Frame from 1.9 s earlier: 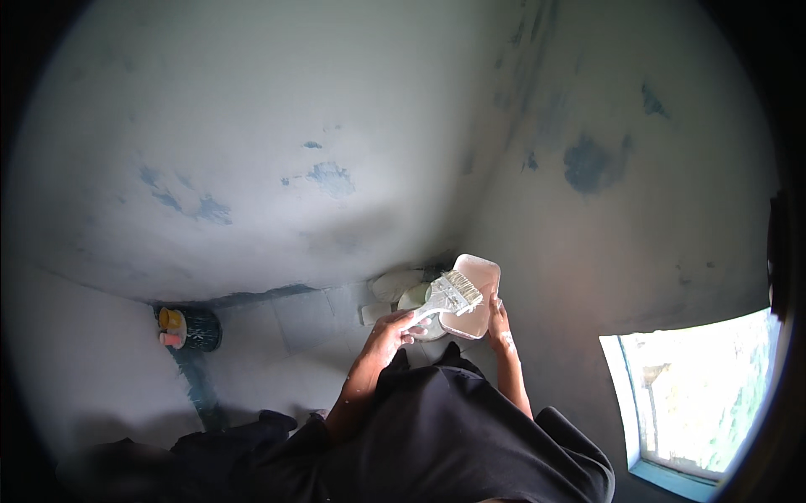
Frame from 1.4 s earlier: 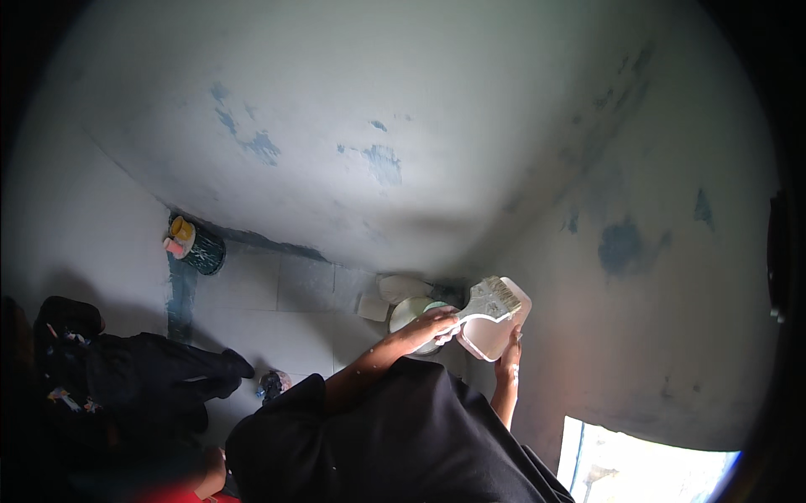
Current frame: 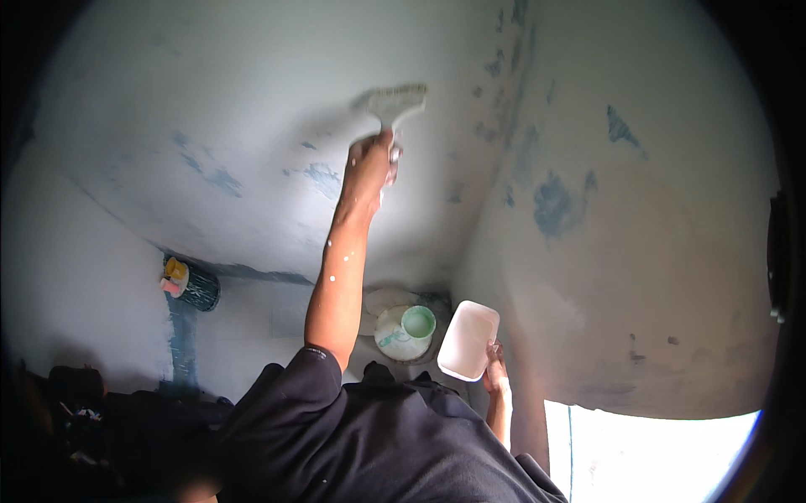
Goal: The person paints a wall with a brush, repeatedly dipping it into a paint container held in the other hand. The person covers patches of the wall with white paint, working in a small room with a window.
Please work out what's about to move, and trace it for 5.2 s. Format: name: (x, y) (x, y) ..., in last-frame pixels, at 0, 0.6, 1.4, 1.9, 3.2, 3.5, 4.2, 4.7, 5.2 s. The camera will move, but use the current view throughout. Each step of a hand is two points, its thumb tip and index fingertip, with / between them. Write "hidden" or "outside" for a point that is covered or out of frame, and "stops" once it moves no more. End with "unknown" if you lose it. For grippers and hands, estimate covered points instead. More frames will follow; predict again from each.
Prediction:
wide white paintbrush: (394, 108) (406, 211) (406, 183) (418, 171) (394, 251) (387, 201) (404, 203) (411, 225) (434, 152)
rectangular white plastic paint container: (469, 341) (461, 349) (481, 347) (477, 343) (467, 362) (471, 363) (456, 353) (461, 342) (466, 352)
left hand: (389, 129)/(402, 139) (410, 231)/(415, 243) (402, 200)/(407, 216) (422, 204)/(422, 221) (392, 259)/(397, 271) (374, 219)/(382, 234) (396, 219)/(402, 236) (404, 235)/(411, 250) (427, 189)/(431, 211)
right hand: (491, 341)/(492, 337) (486, 353)/(485, 346) (505, 350)/(505, 343) (499, 343)/(500, 337) (488, 359)/(490, 354) (491, 357)/(492, 352) (474, 349)/(478, 345) (479, 340)/(484, 335) (484, 349)/(485, 344)

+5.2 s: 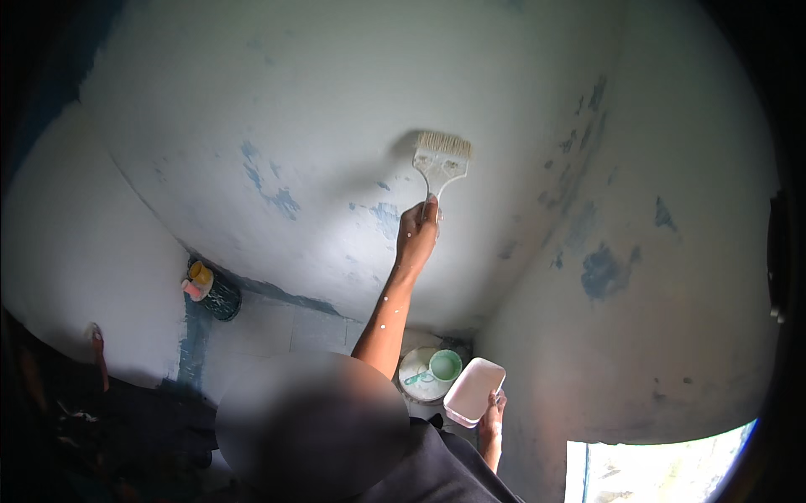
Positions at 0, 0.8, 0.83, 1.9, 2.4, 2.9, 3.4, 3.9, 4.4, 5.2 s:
wide white paintbrush: (440, 166) (483, 161) (482, 163) (429, 210) (386, 225) (377, 240) (373, 181) (377, 249) (330, 159) (341, 171)
left hand: (432, 204)/(435, 229) (479, 201)/(479, 224) (481, 200)/(480, 224) (422, 245)/(421, 262) (377, 243)/(378, 259) (369, 261)/(371, 278) (361, 201)/(364, 219) (374, 264)/(376, 282) (332, 194)/(340, 222) (332, 197)/(340, 217)
right hand: (494, 390)/(498, 386) (489, 389)/(481, 391) (490, 391)/(483, 393) (480, 388)/(476, 387) (497, 385)/(495, 386) (487, 386)/(486, 386) (483, 391)/(484, 392) (494, 382)/(493, 383) (491, 390)/(491, 389) (489, 391)/(487, 388)

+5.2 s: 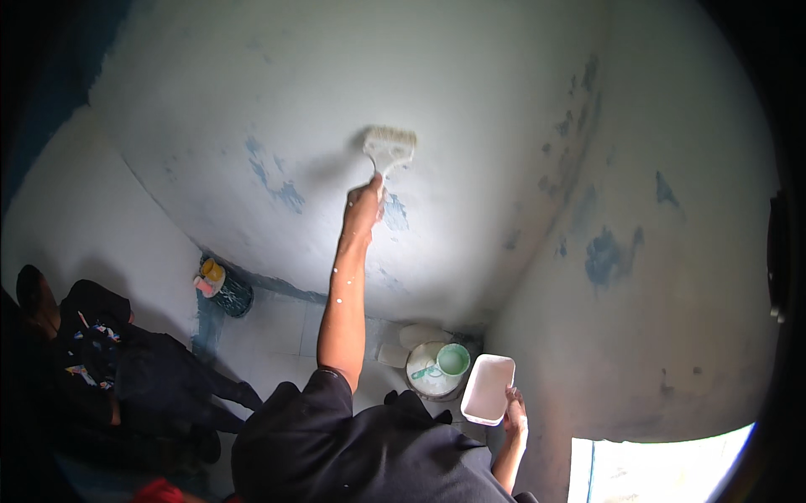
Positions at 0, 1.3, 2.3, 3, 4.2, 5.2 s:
wide white paintbrush: (388, 152) (427, 260) (448, 247) (459, 203) (463, 379) (487, 456)
rectangular white plastic paint container: (487, 390) (476, 387) (484, 389) (483, 389) (463, 415) (479, 467)
left hand: (377, 175)/(384, 195) (421, 266)/(420, 280) (445, 256)/(448, 271) (456, 230)/(457, 246) (455, 356)/(454, 361) (487, 457)/(486, 449)
right hand: (510, 387)/(507, 385) (497, 384)/(491, 385) (506, 384)/(502, 387) (505, 385)/(500, 388) (475, 432)/(478, 424) (490, 489)/(498, 478)

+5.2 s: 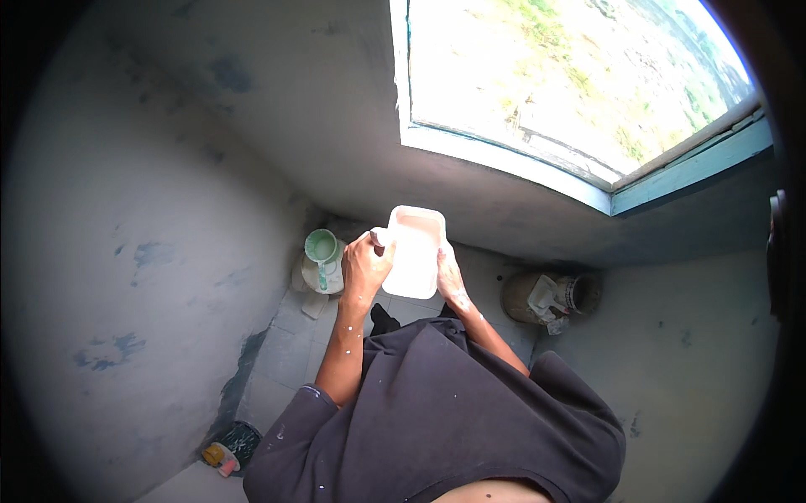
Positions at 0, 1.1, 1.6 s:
wide white paintbrush: (392, 241) (470, 252) (462, 271)
rectangular white plastic paint container: (414, 251) (478, 263) (482, 259)
left hand: (392, 242)/(384, 240) (452, 246)/(453, 248) (441, 277)/(445, 276)
right hand: (441, 247)/(437, 236) (504, 261)/(498, 255) (508, 255)/(502, 251)

